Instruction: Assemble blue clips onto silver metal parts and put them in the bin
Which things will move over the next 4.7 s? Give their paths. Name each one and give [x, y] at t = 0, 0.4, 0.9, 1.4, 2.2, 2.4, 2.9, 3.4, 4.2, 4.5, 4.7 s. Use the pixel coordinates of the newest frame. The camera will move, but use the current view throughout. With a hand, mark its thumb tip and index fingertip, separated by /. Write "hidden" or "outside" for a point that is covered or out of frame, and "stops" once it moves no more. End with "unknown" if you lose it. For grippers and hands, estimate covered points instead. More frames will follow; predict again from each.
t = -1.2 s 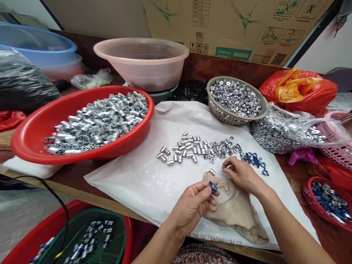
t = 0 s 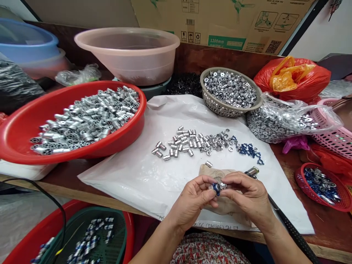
black-handled hammer: [279, 213] [279, 213] [279, 213] [279, 213] [279, 213] [279, 213] [272, 199] [238, 202] [270, 205] stops
silver metal cylinder: [215, 188] [214, 189] [212, 179] [215, 171] [215, 182] [214, 184] [215, 182] [213, 182] [175, 193] hidden hidden
blue clip: [260, 161] [260, 161] [260, 161] [260, 161] [260, 161] [260, 161] [260, 161] [260, 161] [260, 161] [260, 161] [253, 162]
round silver cap: hidden hidden hidden [225, 164] [222, 182] [220, 186] [216, 180] hidden hidden hidden hidden
left hand: [218, 191]/[218, 183] [218, 192]/[217, 185] [215, 178]/[217, 169] [217, 171]/[216, 168] [221, 183]/[218, 177] [221, 186]/[218, 179] [214, 185]/[221, 180] [214, 186]/[216, 169] [173, 196]/[179, 190] [160, 184]/[165, 184] [205, 165]/[211, 165]
right hand: [220, 191]/[221, 184] [220, 195]/[218, 187] [216, 184]/[215, 183] [226, 166]/[220, 161] [226, 185]/[218, 176] [226, 188]/[217, 178] [264, 198]/[265, 190] [257, 221]/[247, 195] [263, 169]/[263, 167] [257, 162]/[257, 165] [254, 164]/[254, 163]

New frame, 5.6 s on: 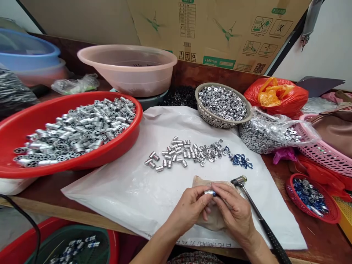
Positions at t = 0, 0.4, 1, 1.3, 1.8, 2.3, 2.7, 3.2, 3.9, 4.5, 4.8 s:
silver metal cylinder: [209, 193] [208, 193] [204, 185] [203, 188] [201, 192] [203, 196] [204, 199] [190, 183] [200, 192] [201, 199] [200, 198]
blue clip: [214, 194] [210, 193] [203, 184] [201, 188] [198, 193] [200, 196] [201, 201] [192, 184] [194, 193] [196, 202] [195, 200]
round silver cap: hidden hidden [215, 176] [210, 188] [212, 190] [211, 195] [209, 200] hidden hidden hidden hidden
round silver cap: hidden hidden hidden hidden hidden hidden hidden [213, 160] [209, 189] [208, 196] [207, 196]
left hand: [215, 194]/[219, 195] [213, 194]/[216, 191] [207, 186]/[207, 180] [206, 189]/[206, 182] [205, 194]/[205, 187] [206, 196]/[207, 189] [206, 199]/[206, 193] [194, 182]/[197, 178] [206, 196]/[201, 189] [209, 204]/[203, 195] [207, 202]/[203, 195]
right hand: [217, 200]/[210, 188] [232, 163]/[230, 160] [218, 176]/[210, 168] [213, 195]/[205, 183] [213, 193]/[210, 186] [214, 197]/[210, 191] [214, 201]/[206, 196] [209, 166]/[208, 163] [210, 192]/[207, 182] [213, 199]/[207, 191] [212, 201]/[205, 192]

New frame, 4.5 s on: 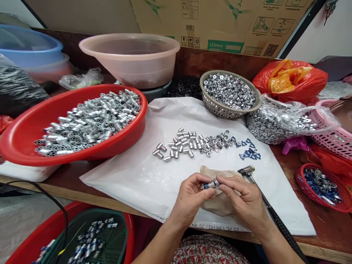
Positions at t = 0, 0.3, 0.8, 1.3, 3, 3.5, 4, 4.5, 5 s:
black-handled hammer: [271, 210] [271, 210] [271, 210] [252, 198] [267, 206] stops
silver metal cylinder: hidden hidden hidden hidden hidden hidden [210, 175] [212, 178] [218, 187]
blue clip: hidden hidden hidden hidden [238, 151] [230, 158] [214, 176] [214, 182] [219, 188]
left hand: [217, 190]/[211, 182] [216, 189]/[211, 182] [222, 189]/[218, 185] [215, 189]/[219, 174] [172, 183]/[182, 181] [191, 161]/[193, 163] [214, 175]/[211, 173] [217, 176]/[220, 178] [219, 183]/[221, 189]
right hand: [221, 186]/[215, 179] [220, 189]/[214, 180] [225, 194]/[218, 183] [257, 208]/[249, 195] [240, 149]/[238, 149] [231, 161]/[230, 160] [217, 179]/[212, 170] [218, 187]/[213, 176] [226, 171]/[220, 165]

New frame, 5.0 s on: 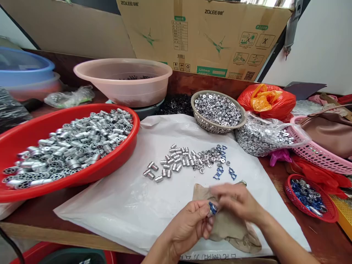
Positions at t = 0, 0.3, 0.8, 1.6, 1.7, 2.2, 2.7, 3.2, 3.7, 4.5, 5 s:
black-handled hammer: [260, 226] [260, 226] [260, 226] [260, 226] [260, 226] [260, 226] [260, 226] [260, 226] [260, 226] [261, 234] [226, 234]
silver metal cylinder: [212, 208] [206, 198] [206, 204] [201, 212] [201, 209] [196, 194] [203, 199] [205, 207] [204, 211] [208, 206] [205, 207]
blue clip: [213, 209] [207, 199] [207, 205] [205, 213] [205, 210] [199, 194] [202, 200] [202, 209] [200, 211] [205, 207] [203, 208]
round silver cap: hidden [227, 166] [212, 203] [209, 212] [209, 210] [203, 195] hidden hidden hidden hidden hidden
round silver cap: hidden hidden hidden hidden hidden [220, 159] [208, 195] [211, 205] [209, 210] [209, 204] [205, 206]
left hand: [212, 204]/[215, 210] [209, 197]/[210, 190] [207, 204]/[206, 197] [207, 217]/[207, 207] [207, 215]/[207, 206] [200, 190]/[199, 179] [207, 203]/[205, 194] [209, 213]/[207, 203] [210, 216]/[206, 205] [209, 210]/[211, 195] [207, 211]/[210, 193]
right hand: [219, 189]/[213, 183] [225, 169]/[221, 166] [212, 207]/[209, 198] [208, 219]/[207, 214] [207, 218]/[206, 216] [222, 160]/[219, 159] [212, 198]/[206, 192] [214, 206]/[208, 201] [214, 210]/[206, 208] [267, 248]/[256, 223] [244, 253]/[235, 222]

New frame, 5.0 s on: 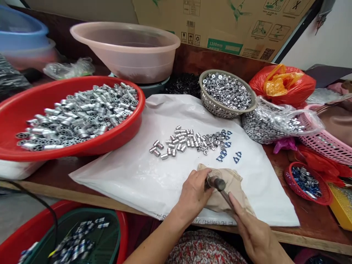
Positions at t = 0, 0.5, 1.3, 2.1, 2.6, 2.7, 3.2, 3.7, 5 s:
black-handled hammer: [231, 204] [253, 181] [293, 210] stops
beige cloth pad: [227, 193] [227, 193] [227, 193] [227, 193] [227, 193] [227, 193] [215, 185] [229, 190] [229, 190]
silver metal cylinder: hidden hidden [182, 161] [220, 169] [221, 188] [223, 193] [203, 166] [212, 172] [200, 175]
blue clip: hidden hidden [232, 168] [223, 169] [224, 184] [225, 189] [203, 166] [212, 172] [200, 175]
round silver cap: hidden hidden hidden hidden hidden hidden hidden [224, 146] [203, 178]
left hand: [210, 187]/[214, 172] [203, 188]/[208, 178] [184, 165]/[186, 163] [224, 168]/[220, 172] [227, 182]/[231, 189] [227, 185]/[231, 188] [207, 165]/[206, 162] [216, 170]/[215, 167] [201, 170]/[201, 161]
right hand: [242, 222]/[238, 197] [250, 176]/[249, 174] [231, 172]/[229, 164] [223, 172]/[220, 163] [224, 186]/[219, 178] [225, 190]/[218, 183] [213, 204]/[210, 174] [223, 147]/[221, 145] [205, 160]/[201, 162]

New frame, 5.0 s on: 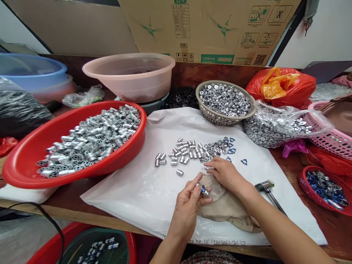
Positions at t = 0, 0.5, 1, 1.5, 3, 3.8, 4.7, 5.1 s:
black-handled hammer: [279, 208] [279, 208] [279, 208] [279, 208] [263, 219] [279, 200] [287, 225] [287, 225]
silver metal cylinder: [202, 190] [213, 189] [218, 195] [216, 198] [217, 193] [218, 194] hidden hidden
silver metal cylinder: [180, 172] [180, 172] [180, 172] [180, 172] [180, 172] [180, 172] [197, 183] [209, 191]
blue clip: [203, 190] [211, 189] [215, 195] [213, 198] [214, 194] [216, 196] hidden hidden
blue clip: hidden hidden hidden hidden hidden [245, 162] [234, 179] [214, 193]
round silver cap: [207, 167] [218, 188] [224, 193] [223, 197] [218, 191] [219, 193] hidden hidden
left hand: [203, 185]/[203, 174] [217, 190]/[214, 185] [224, 198]/[218, 191] [225, 202]/[217, 193] [217, 198]/[220, 180] [217, 198]/[224, 184] unknown
right hand: [208, 172]/[204, 174] [220, 190]/[214, 182] [225, 196]/[222, 187] [224, 198]/[224, 193] [262, 230]/[253, 203] [270, 193]/[268, 187] [235, 183]/[231, 175] [217, 196]/[211, 186]

